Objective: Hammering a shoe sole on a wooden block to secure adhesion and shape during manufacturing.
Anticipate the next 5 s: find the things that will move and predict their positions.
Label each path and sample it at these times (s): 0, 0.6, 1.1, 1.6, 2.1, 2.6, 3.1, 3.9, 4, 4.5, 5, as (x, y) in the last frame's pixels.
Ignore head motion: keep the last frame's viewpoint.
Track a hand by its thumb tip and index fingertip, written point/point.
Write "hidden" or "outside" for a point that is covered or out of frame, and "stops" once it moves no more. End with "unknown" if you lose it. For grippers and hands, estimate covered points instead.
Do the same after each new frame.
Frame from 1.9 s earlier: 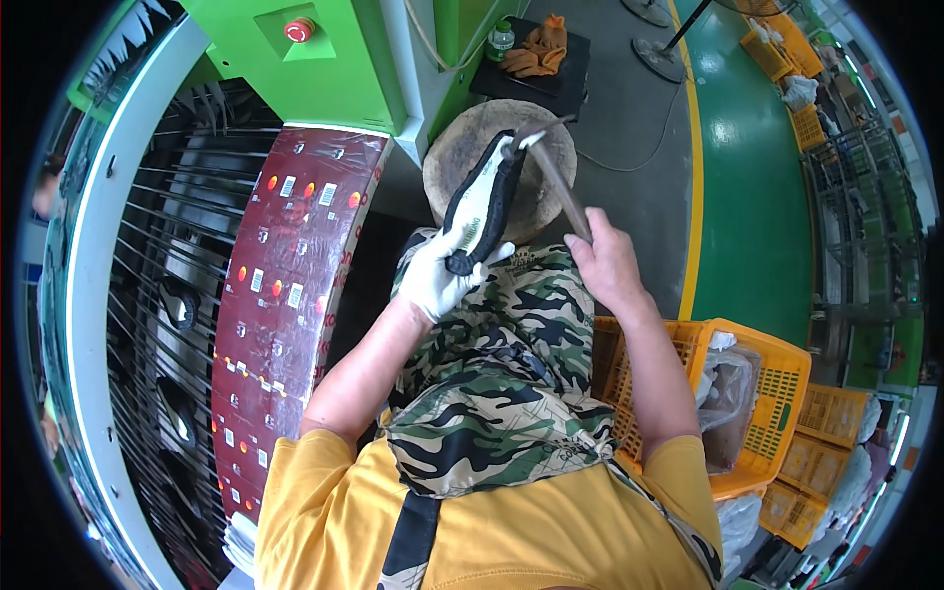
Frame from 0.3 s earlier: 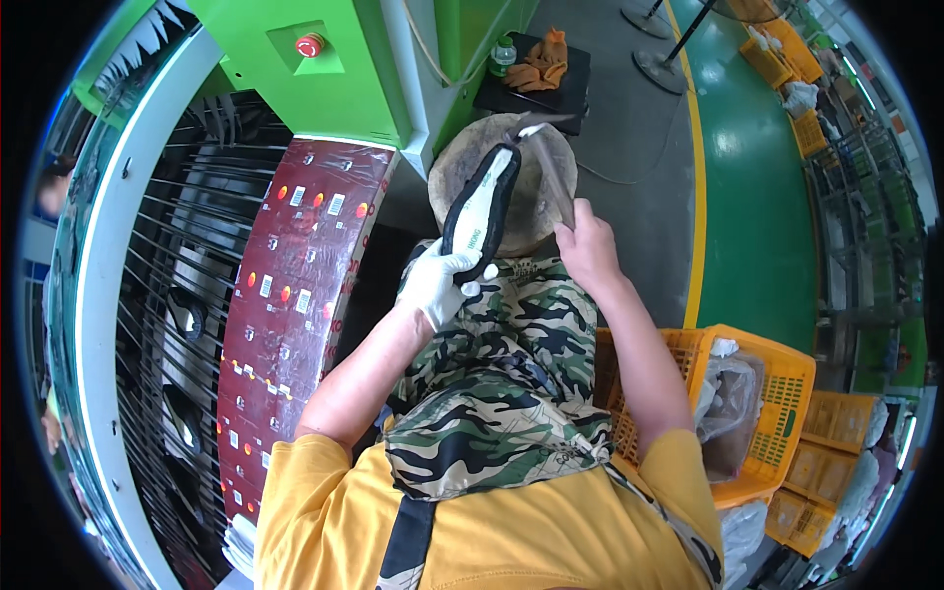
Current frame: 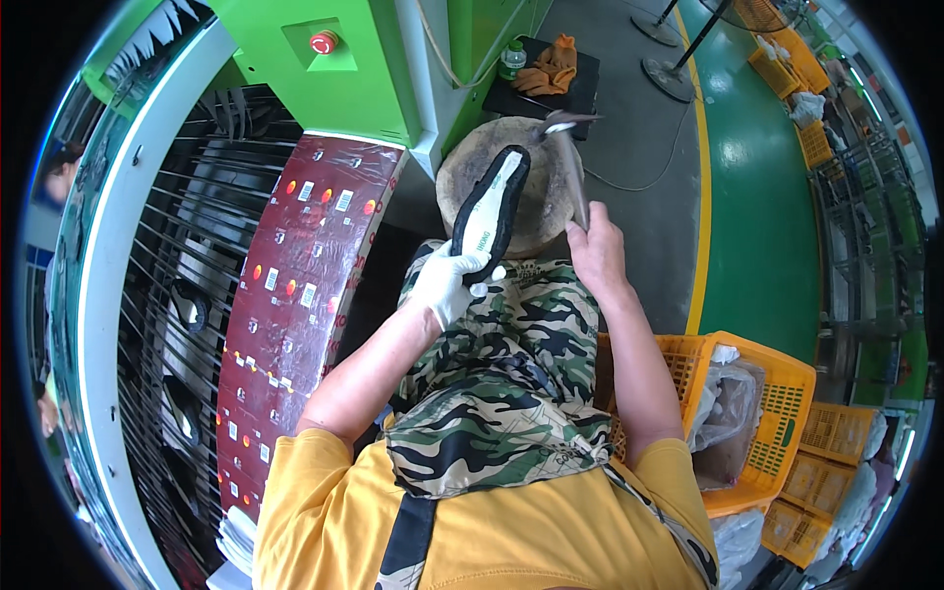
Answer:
hammer with wooden handle: (572, 165) (553, 202) (563, 203) (546, 175) (519, 177) (517, 180) (506, 191) stops
black shoe with white insole: (490, 212) (417, 279) (215, 229) (209, 238) (218, 237) (200, 252) stops
white work glove: (445, 283) (394, 356) (243, 273) (242, 276) (243, 273) (246, 291) (353, 296) (423, 331) (428, 330) (444, 281) (441, 309)
left hand: (485, 258)/(484, 240) (410, 314)/(423, 299) (226, 238)/(230, 227) (232, 244)/(234, 235) (250, 259)/(251, 239) (193, 273)/(249, 228) (282, 235)/(432, 195) (456, 275)/(493, 248) (458, 270)/(509, 253) (438, 229)/(477, 233) (448, 277)/(463, 283)
right hand: (570, 224)/(586, 215) (552, 249)/(564, 240) (558, 248)/(566, 241) (551, 217)/(562, 196) (542, 210)/(550, 192) (538, 215)/(547, 195) (380, 309)/(369, 274) (432, 321)/(431, 314) (442, 310)/(445, 309) (457, 305)/(466, 292) (461, 328)/(459, 311)

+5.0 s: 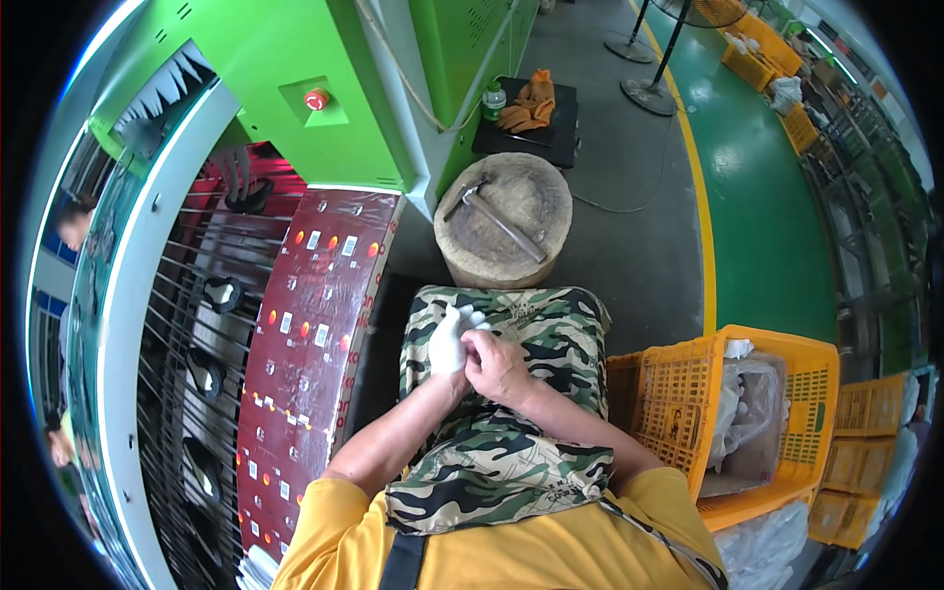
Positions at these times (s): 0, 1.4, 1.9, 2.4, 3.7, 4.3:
white work glove: (450, 339) (489, 332) (486, 356) (489, 352) (501, 326) (597, 46)
left hand: (455, 309)/(470, 314) (477, 315)/(501, 310) (485, 341)/(498, 333) (472, 349)/(500, 335) (482, 320)/(515, 318) (441, 316)/(436, 299)
right hand: (470, 356)/(467, 339) (497, 322)/(501, 301) (502, 325)/(502, 321) (516, 320)/(518, 319) (503, 336)/(505, 312) (625, 63)/(641, 59)

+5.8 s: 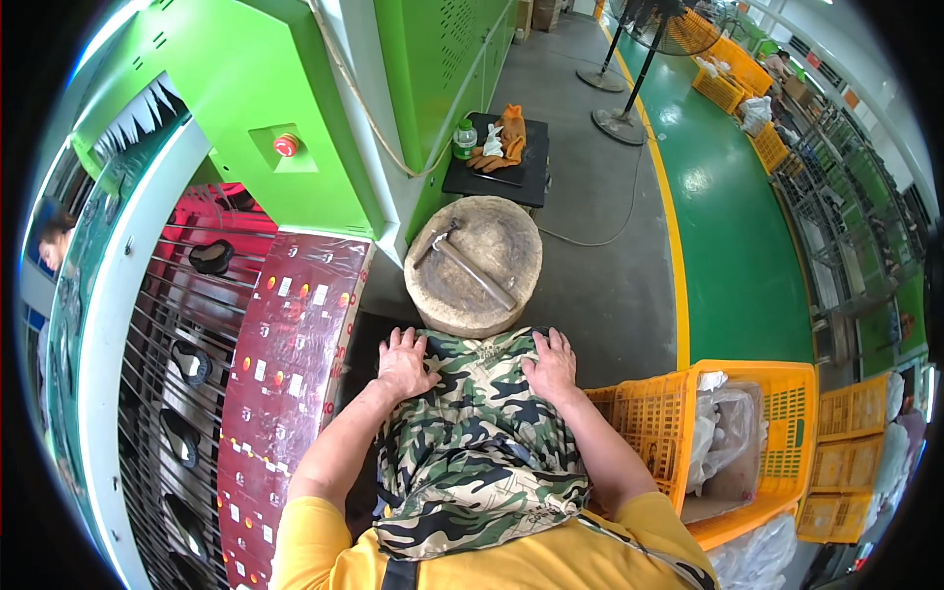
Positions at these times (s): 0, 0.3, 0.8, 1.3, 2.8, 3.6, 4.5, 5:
hammer with wooden handle: (470, 270) (470, 270) (470, 270) (470, 270) (470, 270) (473, 263) (528, 289) (575, 138)
black shoe with white insole: (211, 257) (211, 257) (211, 257) (211, 257) (210, 268) (307, 326) (445, 227) (467, 222)
left hand: (435, 378)/(421, 337) (435, 376)/(421, 337) (432, 362)/(417, 332) (437, 341)/(421, 336) (224, 255)/(220, 252) (280, 391)/(299, 372) (433, 193)/(424, 180) (480, 204)/(475, 183)
right hand: (526, 360)/(538, 333) (526, 359)/(539, 332) (523, 362)/(538, 331) (532, 348)/(546, 324) (538, 344)/(550, 321) (497, 290)/(496, 273) (524, 318)/(528, 316) (560, 213)/(577, 160)

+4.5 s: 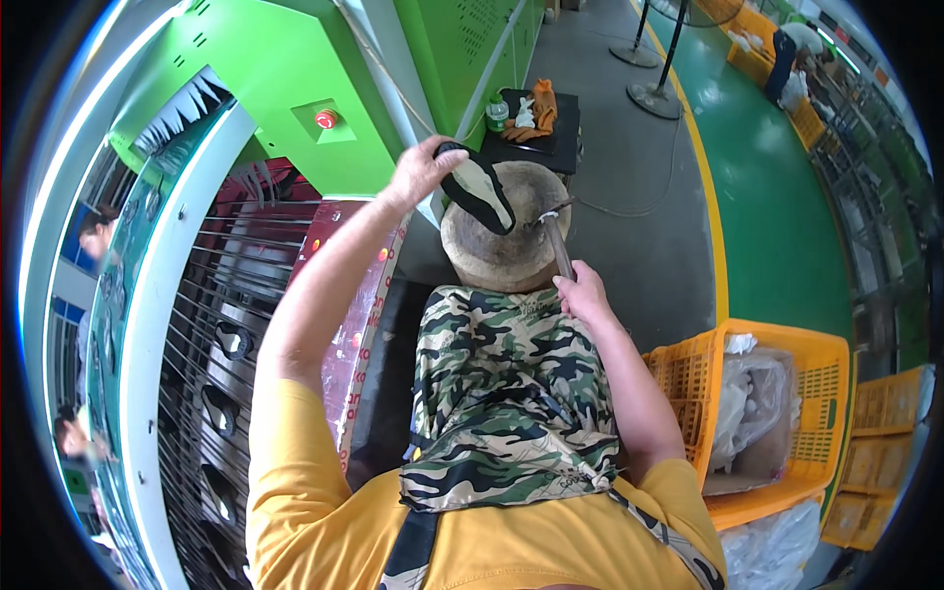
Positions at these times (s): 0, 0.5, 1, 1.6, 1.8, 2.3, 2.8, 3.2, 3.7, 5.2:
hammer with wooden handle: (559, 248) (581, 92) (570, 93) (530, 137) (547, 125) (561, 246) (609, 126) (630, 115) (646, 95) (537, 248)
black shoe with white insole: (476, 189) (492, 181) (485, 180) (492, 176) (493, 177) (499, 227) (501, 327) (500, 327) (502, 327) (509, 328)
left hand: (463, 157)/(455, 147) (508, 166)/(503, 148) (506, 164)/(506, 148) (517, 162)/(511, 147) (515, 175)/(510, 152) (510, 231)/(509, 217) (499, 297)/(518, 311) (493, 308)/(514, 319) (501, 311)/(514, 321) (509, 309)/(521, 320)
right hand: (556, 277)/(561, 275) (576, 163)/(588, 115) (583, 168)/(592, 120) (566, 184)/(559, 129) (569, 184)/(571, 131) (574, 275)/(581, 241) (601, 194)/(616, 158) (628, 178)/(638, 163) (617, 167)/(623, 147) (578, 270)/(590, 256)

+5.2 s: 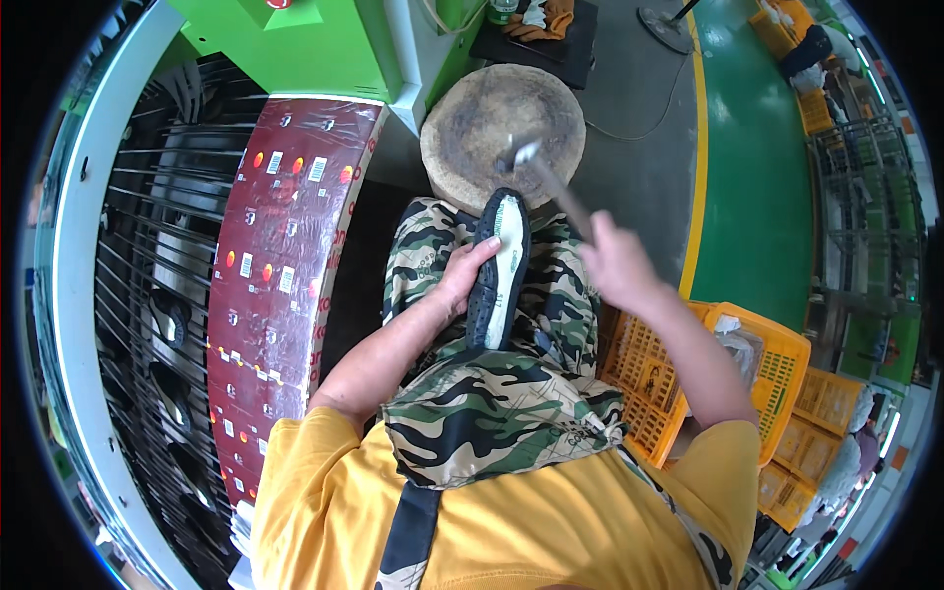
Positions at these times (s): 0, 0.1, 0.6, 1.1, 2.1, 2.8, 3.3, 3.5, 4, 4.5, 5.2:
hammer with wooden handle: (559, 192) (644, 101) (730, 173) (586, 196) (605, 158) (581, 147) (647, 79) (556, 144) (635, 129) (581, 144) (621, 182)
black shoe with white insole: (499, 268) (491, 269) (490, 268) (492, 264) (454, 157) (495, 197) (495, 207) (501, 208) (500, 203) (496, 198) (510, 193)
left hand: (493, 238)/(503, 248) (486, 241)/(495, 251) (480, 237)/(492, 248) (490, 238)/(499, 248) (442, 175)/(427, 140) (461, 236)/(478, 211) (480, 254)/(480, 219) (484, 256)/(482, 221) (479, 249)/(480, 213) (479, 238)/(484, 215) (491, 231)/(489, 207)
right hand: (596, 221)/(612, 207) (630, 179)/(641, 164) (661, 208)/(673, 195) (570, 247)/(588, 237) (590, 214)/(592, 210) (592, 203)/(600, 192) (623, 144)/(632, 130) (571, 187)/(588, 181) (601, 176)/(607, 175) (572, 201)/(586, 203) (593, 223)/(599, 226)

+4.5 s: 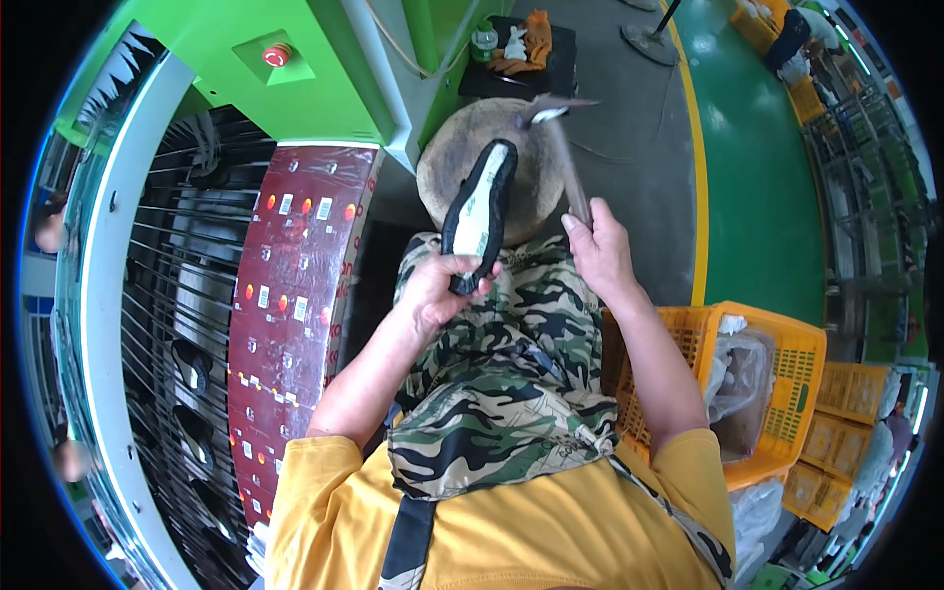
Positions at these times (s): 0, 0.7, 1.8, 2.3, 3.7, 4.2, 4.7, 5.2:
hammer with wooden handle: (568, 165) (606, 195) (556, 196) (552, 198) (541, 210) (564, 228) (565, 229) (584, 210)
black shoe with white insole: (479, 215) (492, 210) (204, 272) (191, 286) (180, 304) stops
black shoe with white insole: (208, 174) (208, 174) (208, 174) (208, 174) (285, 234) (431, 174) (479, 133) (495, 143)
left hand: (479, 261)/(484, 241) (489, 254)/(489, 233) (228, 280)/(229, 265) (201, 286)/(208, 283) (275, 302)/(287, 273) (400, 191)/(400, 177) (479, 88)/(450, 65) (514, 114)/(498, 92)
right hand: (565, 220)/(580, 221) (584, 237)/(590, 240) (554, 239)/(556, 233) (548, 243)/(551, 234) (529, 248)/(539, 247) (554, 267)/(560, 267) (558, 271)/(562, 268) (579, 247)/(583, 257)

